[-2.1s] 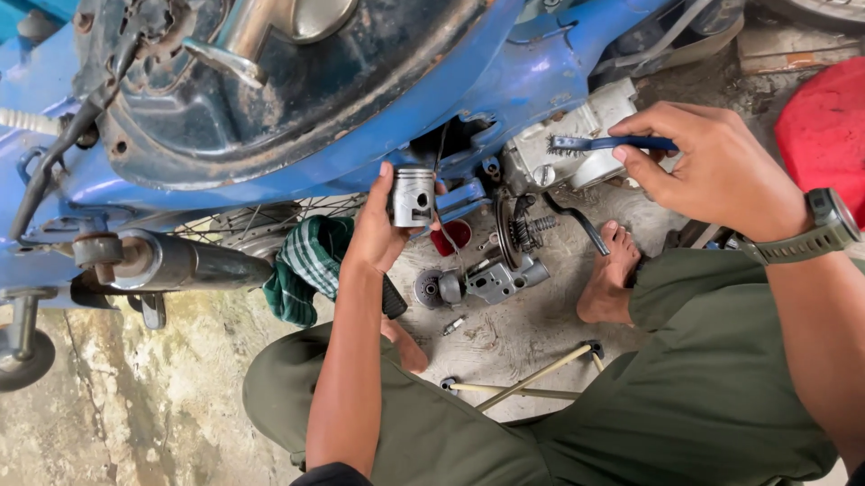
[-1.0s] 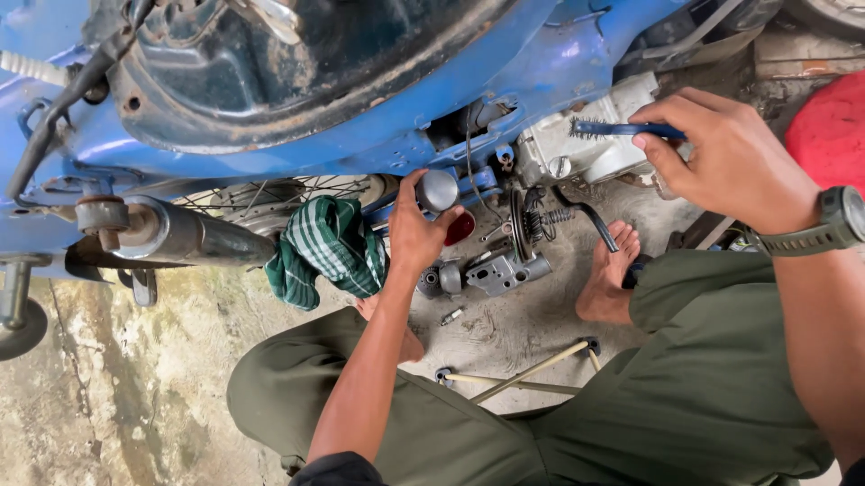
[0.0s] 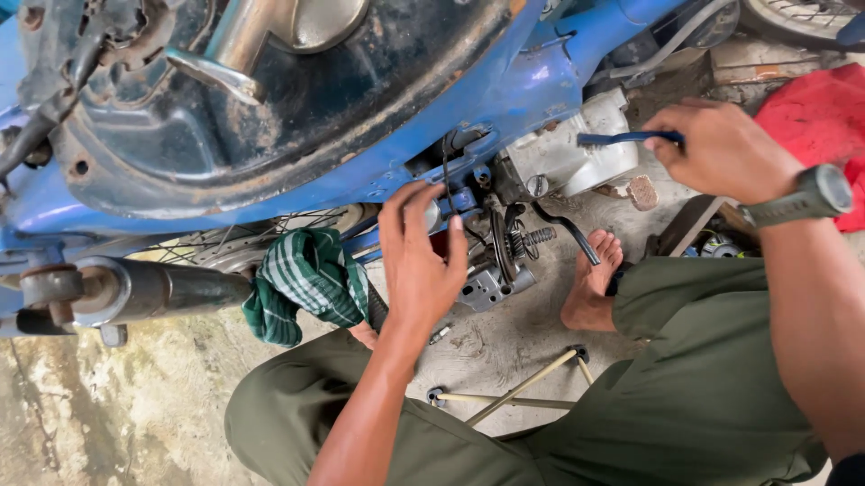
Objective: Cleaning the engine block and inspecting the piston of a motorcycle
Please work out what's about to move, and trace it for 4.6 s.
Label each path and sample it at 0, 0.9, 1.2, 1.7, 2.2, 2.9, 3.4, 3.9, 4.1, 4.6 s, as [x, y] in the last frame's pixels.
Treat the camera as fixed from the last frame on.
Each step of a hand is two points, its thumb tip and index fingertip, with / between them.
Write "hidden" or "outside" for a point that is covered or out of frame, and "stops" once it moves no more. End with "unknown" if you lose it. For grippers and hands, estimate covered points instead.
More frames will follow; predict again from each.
silver metal piston: [430, 216] [410, 211] stops
small blue wire brush: [630, 138] [582, 150] [595, 148] [558, 163] [598, 137] [580, 139] [543, 168] [561, 160] [583, 150] [542, 165]
left hand: [456, 217]/[439, 185] [536, 230]/[547, 220] [532, 230]/[539, 223] [512, 209]/[513, 199] [493, 185]/[482, 152] [491, 182]/[486, 167] [491, 184]/[494, 177] [491, 187]/[493, 183] [483, 185]/[486, 180] [476, 185]/[477, 181]
right hand: [652, 142]/[646, 134] [608, 156]/[605, 157] [622, 148]/[620, 153] [569, 167]/[580, 167] [613, 139]/[624, 135] [600, 145]/[603, 140] [561, 175]/[563, 172] [577, 167]/[578, 164] [599, 161]/[601, 157] [558, 172]/[563, 168]

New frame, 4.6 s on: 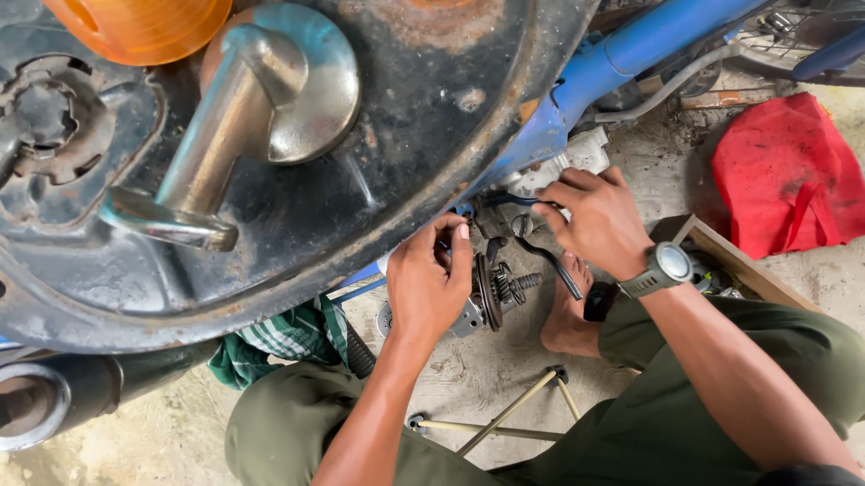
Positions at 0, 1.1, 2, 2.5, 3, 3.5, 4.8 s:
small blue wire brush: [524, 201] [550, 184] [536, 189] [547, 186] [556, 182] [584, 171] [576, 177]
right hand: [541, 209]/[546, 206] [574, 190]/[577, 184] [550, 191]/[553, 188] [564, 192]/[566, 187] [579, 186]/[581, 181] [604, 186]/[605, 187] [606, 195]/[605, 193]

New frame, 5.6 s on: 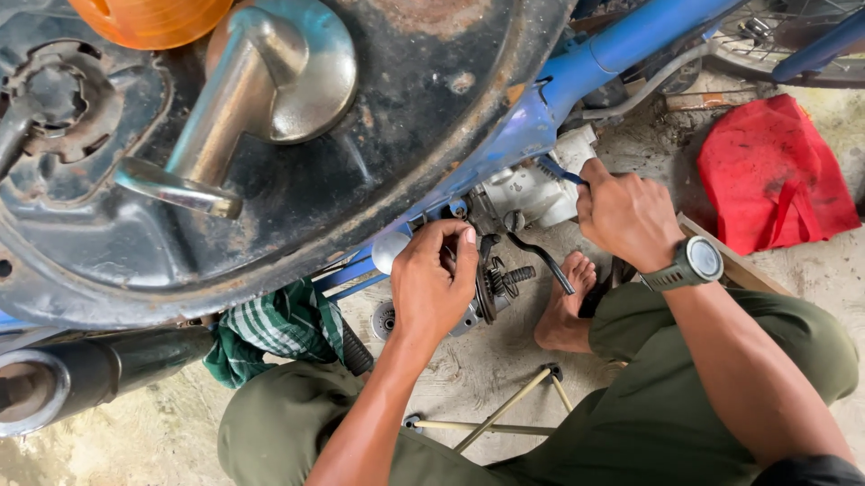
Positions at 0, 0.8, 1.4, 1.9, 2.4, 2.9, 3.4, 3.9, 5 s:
small blue wire brush: [568, 175] [563, 185] [547, 194] [562, 179] [551, 200] [562, 193] [577, 187] [531, 205] [533, 201]
right hand: [583, 194]/[589, 188] [582, 204]/[588, 208] [561, 226]/[571, 228] [580, 202]/[587, 199] [574, 213]/[565, 209] [576, 195]/[575, 194] [592, 190]/[593, 185] [542, 211]/[539, 214] [546, 207]/[543, 207]

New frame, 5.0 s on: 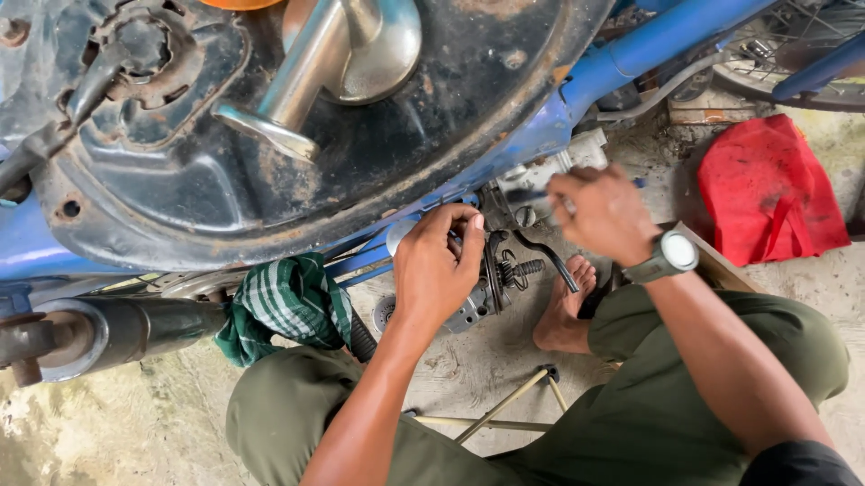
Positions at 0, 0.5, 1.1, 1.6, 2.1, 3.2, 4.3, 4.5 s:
small blue wire brush: [543, 197] [533, 208] [562, 181] [543, 197] [540, 201] [582, 173] [625, 177] [609, 167]
left hand: [472, 219]/[476, 215] [483, 222]/[485, 220] [477, 220]/[479, 217] [478, 217]/[481, 214] [480, 220]/[484, 218] [482, 225]/[486, 223] [508, 232]/[506, 225] [542, 242]/[536, 222]
right hand: [556, 203]/[553, 203] [541, 218]/[539, 212] [572, 186]/[576, 186] [554, 206]/[553, 208] [554, 209]/[552, 210] [596, 183]/[600, 181] [625, 189]/[626, 186] [619, 172]/[623, 167]

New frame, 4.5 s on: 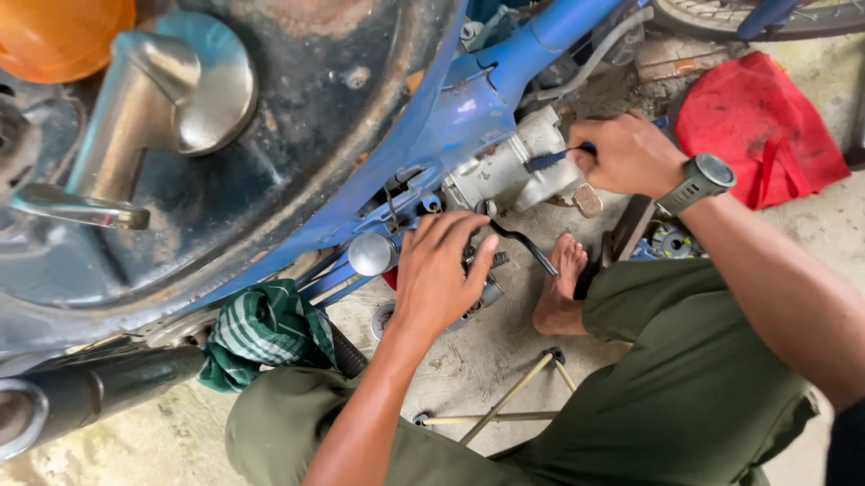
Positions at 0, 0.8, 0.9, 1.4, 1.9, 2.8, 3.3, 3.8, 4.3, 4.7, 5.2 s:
small blue wire brush: [565, 155] [553, 175] [550, 176] [571, 149] [568, 160] [568, 161] [565, 166] [574, 147] [560, 146] [555, 142] [538, 152]
left hand: [493, 241]/[487, 222] [512, 234]/[499, 206] [512, 232]/[497, 207] [500, 232]/[486, 208] [505, 238]/[489, 218] [486, 238]/[476, 216] [489, 239]/[479, 216] [489, 244]/[482, 220] [489, 243]/[480, 220] [486, 238]/[478, 218] [493, 244]/[484, 221]
right hand: [576, 158]/[579, 153] [555, 181]/[553, 175] [555, 187]/[555, 180] [584, 160]/[583, 161] [579, 170]/[574, 167] [579, 167]/[581, 164] [576, 173]/[575, 171] [582, 163]/[590, 163] [569, 157]/[580, 158] [559, 162]/[572, 159] [551, 165]/[560, 167]

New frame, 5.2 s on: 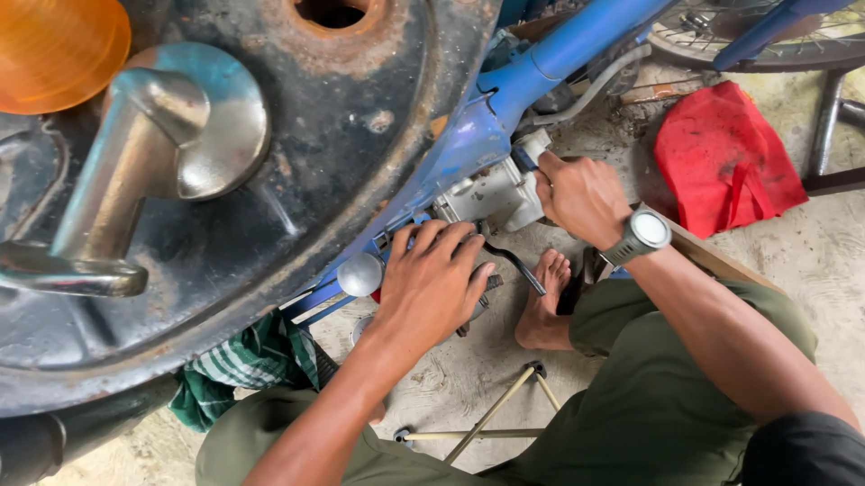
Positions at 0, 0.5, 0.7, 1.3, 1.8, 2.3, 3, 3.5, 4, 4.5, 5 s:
small blue wire brush: [530, 166] [546, 157] [547, 164] [552, 153] [561, 149] [559, 151] [546, 160] [550, 145] [532, 174] [525, 164] [552, 144]
left hand: [488, 266]/[479, 242] [486, 270]/[479, 247] [483, 271]/[474, 249] [485, 274]/[479, 252] [486, 275]/[478, 255] [486, 273]/[479, 254] [490, 275]/[484, 257] [491, 277]/[484, 258] [491, 275]/[485, 256] [493, 275]/[487, 259] [495, 285]/[487, 267]
right hand: [543, 180]/[552, 181] [549, 185]/[554, 182] [554, 188]/[557, 183] [554, 175]/[559, 175] [566, 168]/[573, 169] [567, 167]/[576, 169] [558, 184]/[562, 177] [553, 162]/[559, 164] [548, 193]/[555, 197] [539, 183]/[544, 182] [564, 158]/[576, 160]

